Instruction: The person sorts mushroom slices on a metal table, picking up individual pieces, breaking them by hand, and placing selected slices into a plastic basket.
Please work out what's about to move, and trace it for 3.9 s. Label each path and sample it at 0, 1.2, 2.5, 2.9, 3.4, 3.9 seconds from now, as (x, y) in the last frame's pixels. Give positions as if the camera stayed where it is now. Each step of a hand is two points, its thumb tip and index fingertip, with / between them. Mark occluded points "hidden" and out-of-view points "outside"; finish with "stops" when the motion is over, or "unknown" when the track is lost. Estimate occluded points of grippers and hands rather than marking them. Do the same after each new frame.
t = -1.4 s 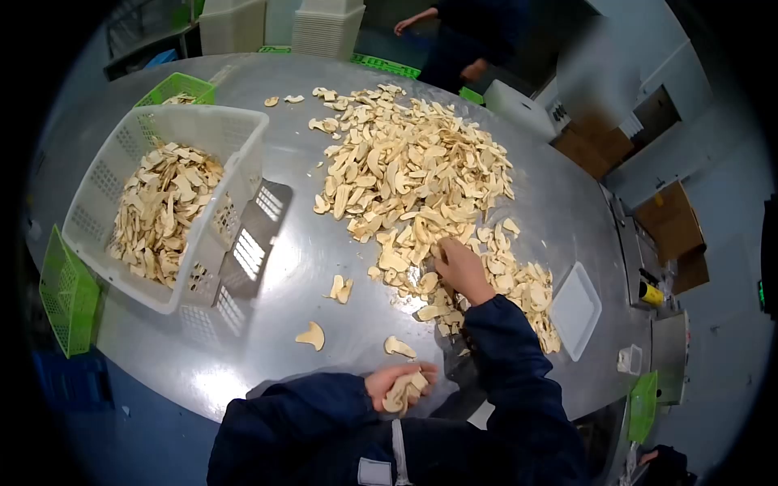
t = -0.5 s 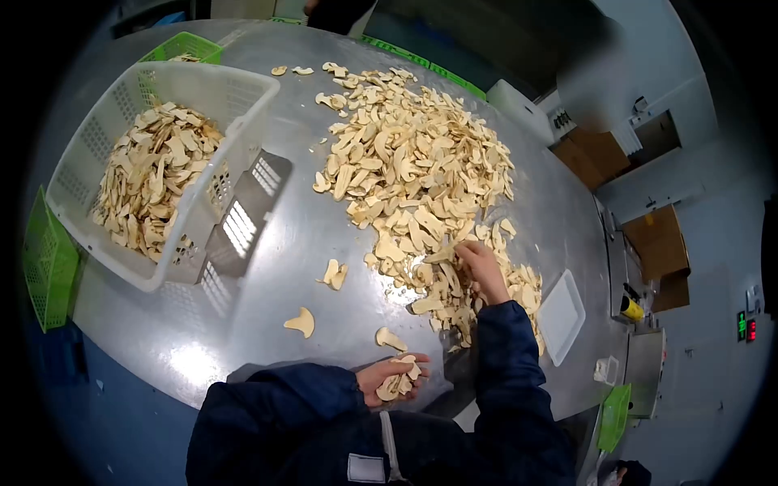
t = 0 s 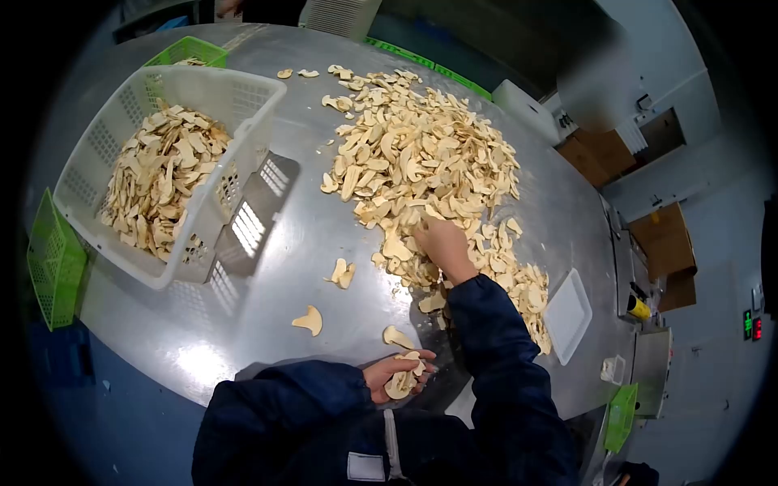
handful of mushroom slices: (405, 378) (399, 362) (400, 384) (398, 358) (397, 363) (396, 365)
left hand: (416, 363)/(432, 356) (409, 344)/(423, 334) (420, 375)/(427, 380) (401, 338)/(416, 332) (408, 344)/(422, 340) (407, 344)/(423, 340)
right hand: (415, 230)/(425, 224) (452, 286)/(446, 258) (436, 340)/(435, 350) (432, 267)/(431, 265) (404, 231)/(400, 218) (352, 233)/(370, 229)

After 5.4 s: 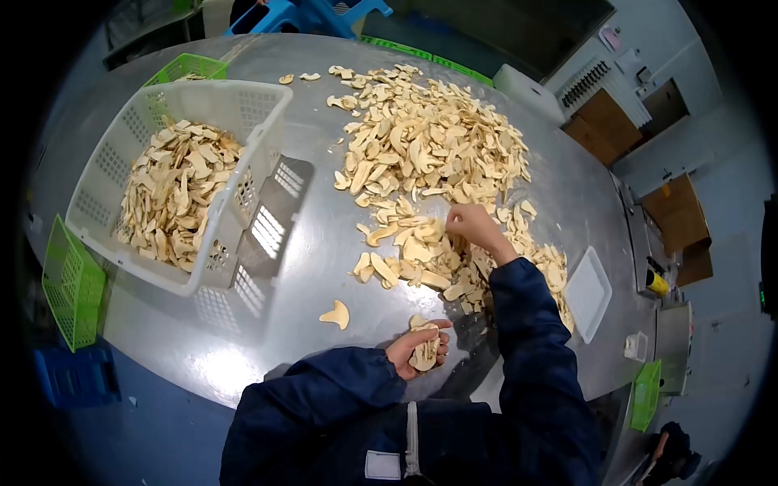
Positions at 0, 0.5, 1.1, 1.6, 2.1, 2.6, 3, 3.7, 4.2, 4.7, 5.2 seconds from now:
handful of mushroom slices: (424, 350) (425, 351) (424, 351) (424, 350) (416, 338) (427, 360) (428, 366) (424, 354) stops
slender mushroom slice: hidden hidden hidden hidden (478, 260) (448, 343) (445, 354) hidden hidden hidden hidden
short curved mushroom slice: hidden hidden hidden hidden hidden hidden hidden hidden hidden (490, 300) (466, 340)
left hand: (434, 331)/(447, 324) (434, 331)/(447, 325) (434, 331)/(446, 325) (434, 332)/(445, 326) (423, 315)/(433, 305) (443, 346)/(451, 338) (444, 347)/(457, 347) (433, 335)/(444, 329) (431, 337)/(441, 330) (429, 329)/(439, 319) (433, 334)/(442, 321)
right hand: (450, 224)/(450, 222) (464, 208)/(476, 192) (492, 221)/(492, 222) (466, 196)/(474, 200) (487, 248)/(488, 265) (461, 338)/(457, 340) (471, 336)/(470, 341) (524, 291)/(525, 275) (515, 250)/(516, 247) (500, 305)/(489, 292) (540, 263)/(545, 255)

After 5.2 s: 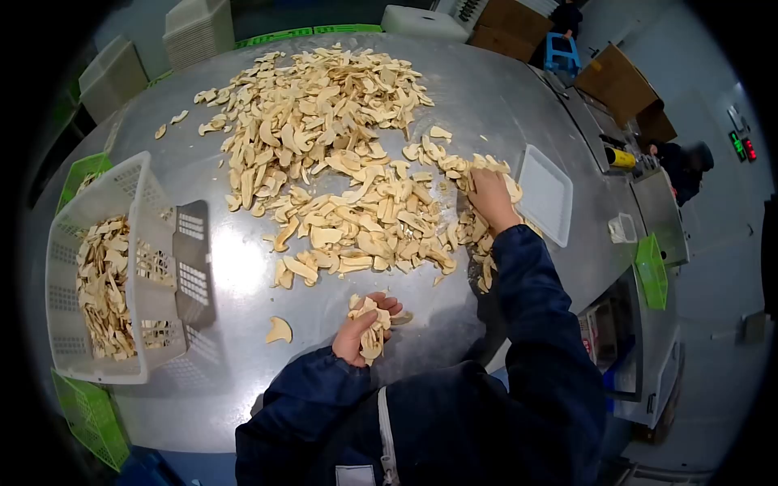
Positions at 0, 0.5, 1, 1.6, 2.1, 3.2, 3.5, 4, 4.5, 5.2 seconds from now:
broad mushroom slice: hidden (410, 261) (390, 303) hidden hidden hidden hidden hidden hidden hidden
curved mushroom slice: hidden hidden hidden hidden hidden (403, 224) (415, 264) hidden hidden hidden
narrow mushroom slice: hidden hidden hidden hidden hidden hidden hidden (421, 239) (432, 265) (379, 314)
left hand: (373, 311)/(379, 293) (357, 303)/(366, 287) (372, 308)/(372, 291) (381, 321)/(386, 302) (383, 321)/(389, 302) (383, 319)/(390, 302) (372, 311)/(381, 292) (378, 315)/(387, 296) (374, 311)/(381, 293) (369, 311)/(368, 287)
right hand: (471, 185)/(474, 175) (423, 256)/(427, 265) (411, 303)/(406, 298) (480, 236)/(483, 225) (462, 222)/(454, 211) (407, 222)/(413, 224) (416, 252)/(404, 252) (419, 248)/(420, 241) (430, 263)/(417, 261) (395, 310)/(382, 295)

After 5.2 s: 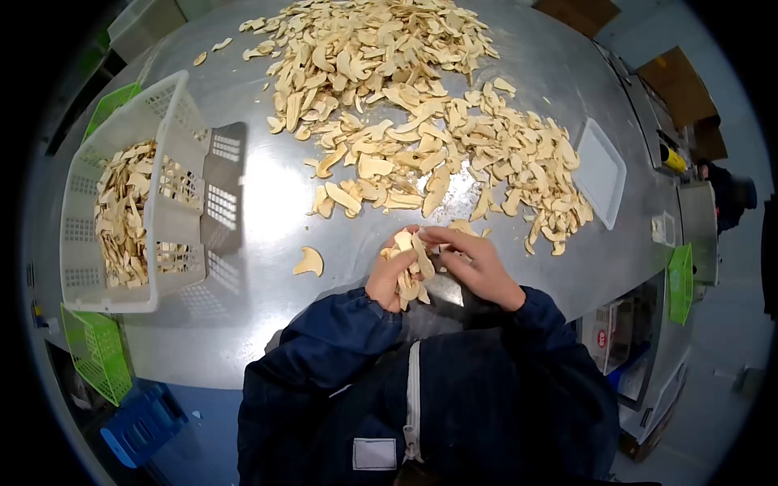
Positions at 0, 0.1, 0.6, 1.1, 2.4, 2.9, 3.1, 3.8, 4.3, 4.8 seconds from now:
fan-shaped mushroom slice: (310, 261) (310, 261) (310, 261) (310, 261) (360, 235) (419, 244) (421, 246) (453, 261) (457, 246) (475, 218)
oblong mushroom slice: hidden hidden hidden hidden hidden hidden hidden (458, 204) (495, 226) (510, 197)
left hand: (413, 252)/(414, 227) (408, 250)/(408, 225) (410, 245)/(402, 218) (388, 235)/(388, 217) (362, 245)/(352, 237) (420, 246)/(422, 249) (422, 247)/(425, 252) (402, 217)/(398, 201) (419, 225)/(436, 229) (406, 229)/(400, 225)
right hand: (443, 255)/(432, 237) (446, 256)/(437, 248) (428, 257)/(421, 267) (429, 261)/(440, 275) (433, 263)/(417, 264) (442, 238)/(439, 247) (441, 241)/(439, 247) (456, 258)/(440, 259) (459, 227)/(441, 222) (469, 211)/(463, 197)

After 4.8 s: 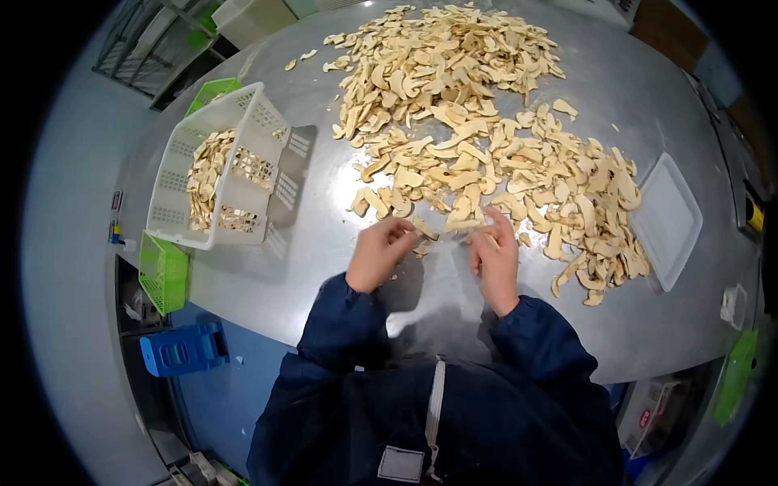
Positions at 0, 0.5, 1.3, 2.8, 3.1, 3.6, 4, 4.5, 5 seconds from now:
fan-shaped mushroom slice: (491, 242) (477, 259) (454, 288) hidden (487, 256) (483, 248) (473, 252) (478, 250) hidden
oblong mushroom slice: hidden hidden hidden (457, 207) (444, 217) hidden hidden hidden hidden
wide mushroom slice: hidden hidden hidden hidden hidden hidden (422, 201) (440, 232) (468, 262)
left hand: (412, 238)/(411, 234) (395, 225)/(398, 232) (366, 233)/(366, 224) (452, 221)/(452, 221) (437, 219)/(446, 227) (408, 185)/(409, 165) (413, 193)/(414, 189) (440, 244)/(441, 240) (373, 251)/(359, 239)
right hand: (474, 232)/(477, 218) (442, 256)/(430, 243) (437, 282)/(422, 274) (424, 314)/(408, 303) (476, 232)/(467, 221) (466, 242)/(465, 221) (456, 248)/(450, 238) (458, 244)/(455, 248) (467, 245)/(460, 245)

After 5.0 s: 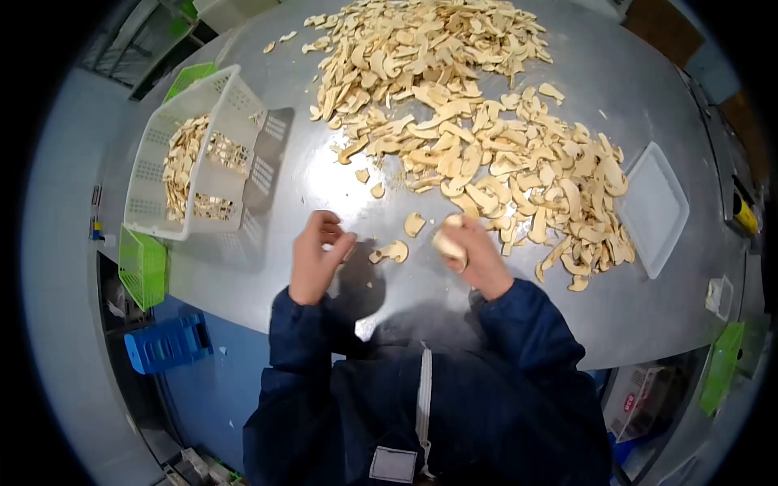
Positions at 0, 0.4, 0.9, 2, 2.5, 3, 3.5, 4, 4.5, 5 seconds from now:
wide mushroom slice: (450, 245) (471, 279) (454, 265) hidden hidden hidden hidden hidden hidden hidden
ragged mushroom slice: (391, 252) (391, 252) (411, 230) (440, 245) (435, 251) (437, 247) hidden hidden hidden hidden
left hand: (351, 236)/(337, 223) (381, 288)/(377, 268) (393, 248)/(397, 248) (424, 251)/(422, 241) (422, 250)/(419, 254) (432, 257)/(428, 254) (410, 242)/(440, 252) (412, 261)/(440, 261) (402, 260)/(431, 262) (400, 254)/(429, 259)
right hand: (449, 229)/(442, 228) (466, 263)/(454, 243) (445, 246)/(438, 241) (440, 242)/(439, 243) (435, 245)/(431, 247) (441, 243)/(437, 240) (413, 268)/(410, 252) (488, 206)/(495, 191) (487, 223)/(491, 206) (562, 234)/(572, 231)

